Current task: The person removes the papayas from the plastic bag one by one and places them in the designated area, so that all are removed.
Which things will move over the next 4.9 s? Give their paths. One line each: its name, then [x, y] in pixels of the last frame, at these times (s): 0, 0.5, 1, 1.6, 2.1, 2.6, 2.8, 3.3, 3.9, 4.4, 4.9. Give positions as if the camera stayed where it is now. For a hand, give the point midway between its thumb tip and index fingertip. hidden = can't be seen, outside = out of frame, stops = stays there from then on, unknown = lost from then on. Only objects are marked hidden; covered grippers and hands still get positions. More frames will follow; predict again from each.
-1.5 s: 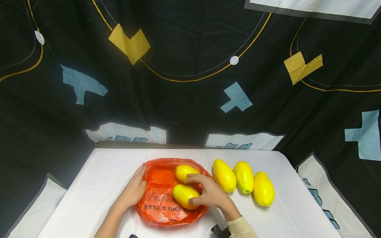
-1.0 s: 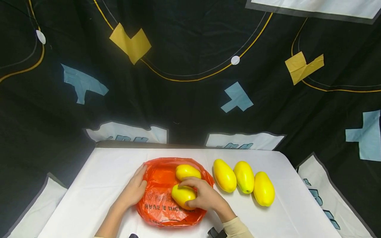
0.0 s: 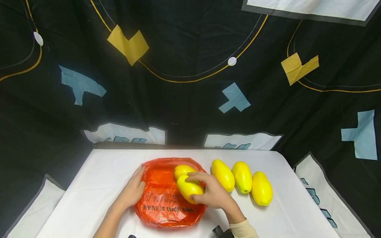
yellow papaya: [190, 189] [202, 184] [213, 183] [224, 189] [225, 199] [225, 206] stops
right hand: [184, 188] [196, 183] [206, 181] [216, 187] [216, 195] [215, 201] [216, 201] [221, 191] [215, 176] [205, 169] [193, 168]

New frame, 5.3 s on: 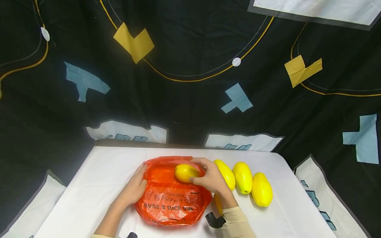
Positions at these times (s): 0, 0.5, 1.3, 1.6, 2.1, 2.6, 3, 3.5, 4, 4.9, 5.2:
yellow papaya: [188, 174] [188, 174] [187, 178] [186, 179] [186, 179] [191, 177] [202, 175] [217, 174] [228, 177] [247, 186] [249, 190]
right hand: [185, 169] [179, 172] [178, 179] [179, 180] [180, 179] [185, 177] [195, 175] [211, 174] [222, 176] [240, 184] [242, 188]

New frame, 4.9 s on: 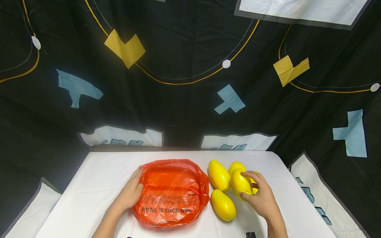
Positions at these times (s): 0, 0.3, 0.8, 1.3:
yellow papaya: [242, 184] [244, 189] [245, 197] [243, 204]
right hand: [235, 183] [238, 186] [238, 194] [236, 201]

